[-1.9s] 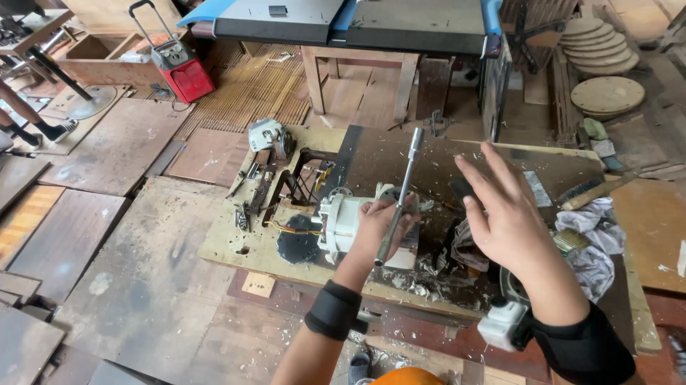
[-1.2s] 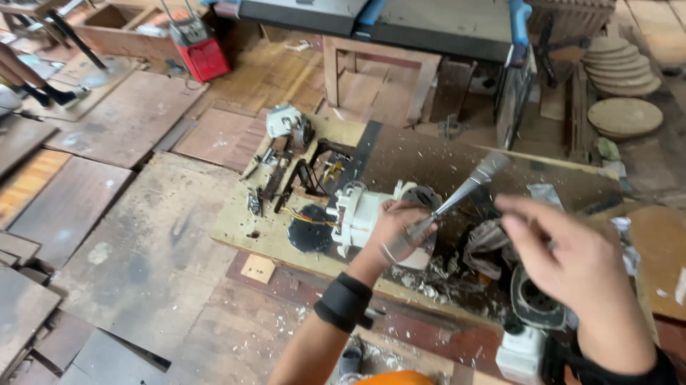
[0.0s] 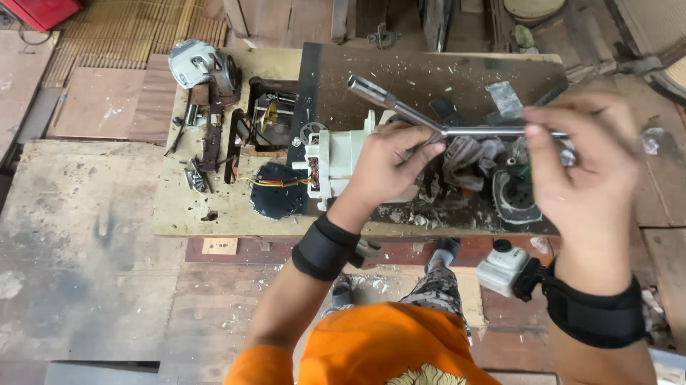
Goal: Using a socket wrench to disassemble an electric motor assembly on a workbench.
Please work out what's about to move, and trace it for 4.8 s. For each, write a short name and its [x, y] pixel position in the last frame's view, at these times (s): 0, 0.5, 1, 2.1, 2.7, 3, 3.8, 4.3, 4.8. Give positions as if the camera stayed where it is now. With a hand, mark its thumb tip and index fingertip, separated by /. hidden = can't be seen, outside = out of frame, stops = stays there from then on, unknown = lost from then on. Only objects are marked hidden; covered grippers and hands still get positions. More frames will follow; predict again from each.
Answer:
chrome Y-shaped socket wrench: [443, 132] [443, 127] [436, 122] [439, 138] [456, 123] [436, 130] [421, 144] stops
left hand: [441, 149]/[438, 136] [441, 150]/[441, 129] [419, 139]/[420, 120] [408, 141]/[403, 150] [421, 135]/[418, 145] [415, 154]/[412, 156] [419, 175]/[411, 143] [421, 159]/[423, 155] [418, 159]/[430, 153]
right hand: [526, 129]/[528, 124] [498, 156]/[497, 130] [485, 172]/[489, 157] [477, 134]/[475, 125] [481, 120]/[473, 108] [465, 119]/[453, 107] [464, 154]/[458, 139] [445, 201]/[433, 168] [464, 105]/[444, 72]

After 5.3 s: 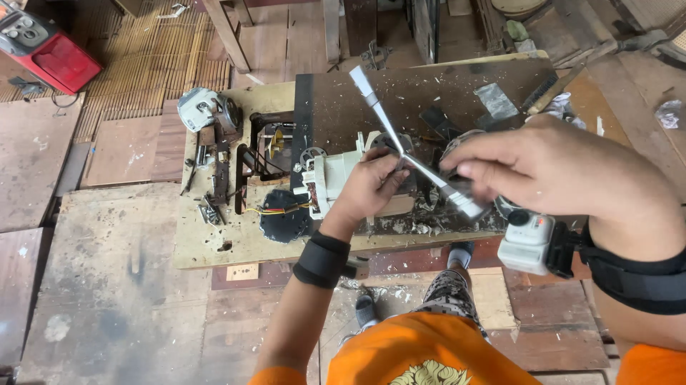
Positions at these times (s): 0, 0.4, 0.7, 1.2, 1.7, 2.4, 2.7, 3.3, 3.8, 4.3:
chrome Y-shaped socket wrench: [404, 156] [403, 156] [411, 150] [407, 143] [449, 126] [446, 133] [434, 136] [428, 140] [414, 134] [410, 129]
left hand: [404, 174]/[414, 163] [403, 173]/[414, 161] [404, 180]/[410, 163] [385, 181]/[373, 179] [386, 173]/[380, 169] [389, 174]/[383, 171] [391, 175]/[385, 171] [397, 175]/[392, 171] [408, 183]/[394, 173] [414, 150]/[414, 143]
right hand: [469, 166]/[458, 154] [431, 143]/[396, 124] [413, 167]/[397, 159] [416, 154]/[437, 145] [450, 137]/[445, 130] [431, 140]/[426, 139] [433, 145]/[429, 137] [430, 146]/[440, 141] [418, 143]/[439, 139] unknown

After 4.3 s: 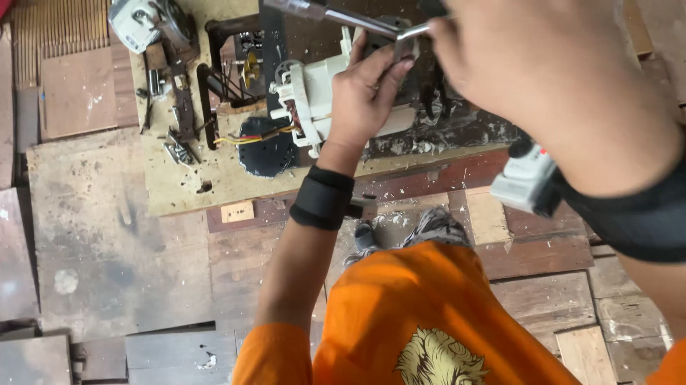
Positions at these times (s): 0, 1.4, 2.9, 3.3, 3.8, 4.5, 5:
chrome Y-shaped socket wrench: [400, 35] [464, 70] [426, 49] [405, 53] [420, 56] [404, 48] [390, 36]
left hand: [407, 64]/[407, 54] [450, 102]/[457, 77] [413, 105]/[422, 57] [410, 84]/[414, 64] [410, 85]/[414, 63] [408, 73]/[408, 58] [401, 60]/[405, 49]

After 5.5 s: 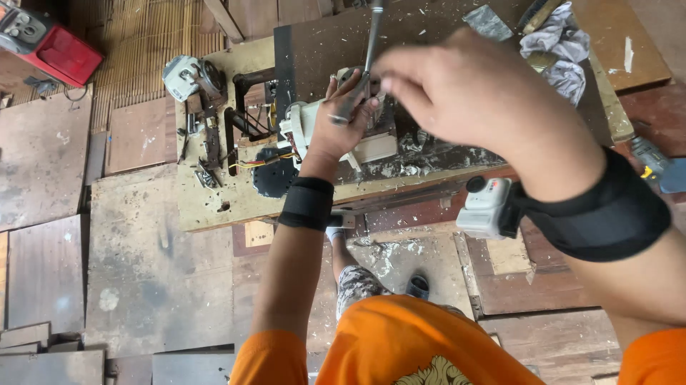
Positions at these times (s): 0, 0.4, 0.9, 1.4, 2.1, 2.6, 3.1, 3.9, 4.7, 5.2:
chrome Y-shaped socket wrench: [367, 75] [379, 75] [374, 85] [371, 83] [366, 91] stops
left hand: [374, 110]/[374, 97] [375, 107]/[374, 90] [369, 139]/[369, 78] [373, 129]/[374, 86] [373, 131]/[378, 91] [376, 111]/[372, 106] [378, 110]/[372, 111] [375, 108]/[375, 105] [377, 107]/[377, 101] [382, 106]/[381, 98]
right hand: [396, 88]/[391, 69] [379, 87]/[372, 51] [373, 89]/[375, 79] [369, 89]/[367, 78] [361, 101]/[360, 88] [384, 95]/[375, 67] [393, 97]/[373, 90] [373, 107]/[366, 95] [389, 81]/[396, 66] [406, 78]/[407, 61]

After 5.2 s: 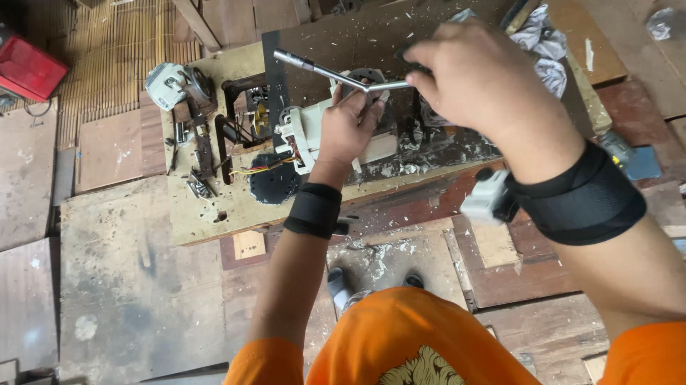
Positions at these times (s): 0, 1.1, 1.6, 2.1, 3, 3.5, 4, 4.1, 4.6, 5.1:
chrome Y-shaped socket wrench: [367, 89] [368, 79] [393, 76] [384, 78] [377, 89] [381, 84] [384, 73] [385, 73] [395, 60] [382, 97]
left hand: [379, 102]/[377, 95] [377, 101]/[374, 95] [381, 107]/[376, 100] [383, 99]/[377, 96] [385, 97]/[380, 92] [387, 98]/[384, 87] [391, 94]/[392, 86] [392, 91]/[394, 85] [393, 93]/[387, 73] [382, 119]/[381, 106]
right hand: [413, 72]/[412, 55] [420, 72]/[413, 41] [418, 92]/[402, 67] [429, 77]/[413, 46] [439, 62]/[439, 50] [422, 105]/[403, 72] [434, 63]/[401, 39] [438, 61]/[412, 35] [413, 62]/[394, 42] [390, 89]/[370, 65]

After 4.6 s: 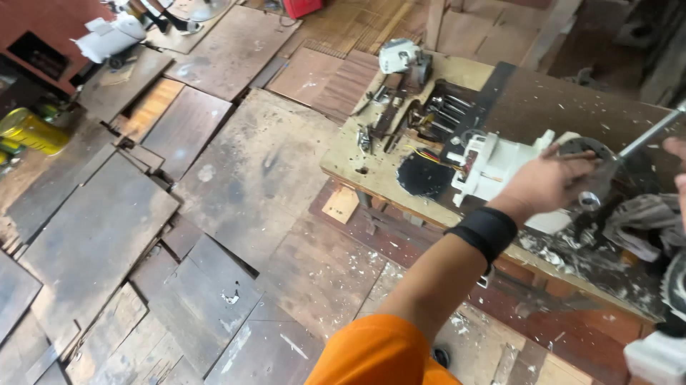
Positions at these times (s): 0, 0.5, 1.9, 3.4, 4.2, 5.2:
chrome Y-shaped socket wrench: [618, 158] [583, 181] [602, 179] [588, 176] [580, 188] [604, 180]
left hand: [586, 185]/[596, 164] [559, 200]/[569, 189] [602, 173]/[596, 165] [569, 174]/[571, 189] [585, 209]/[599, 182] [586, 196]/[583, 178]
right hand: [640, 173]/[634, 143] [605, 181]/[603, 147] [624, 189]/[653, 187] [583, 224]/[586, 154] [567, 188]/[588, 189] [589, 167]/[610, 170]

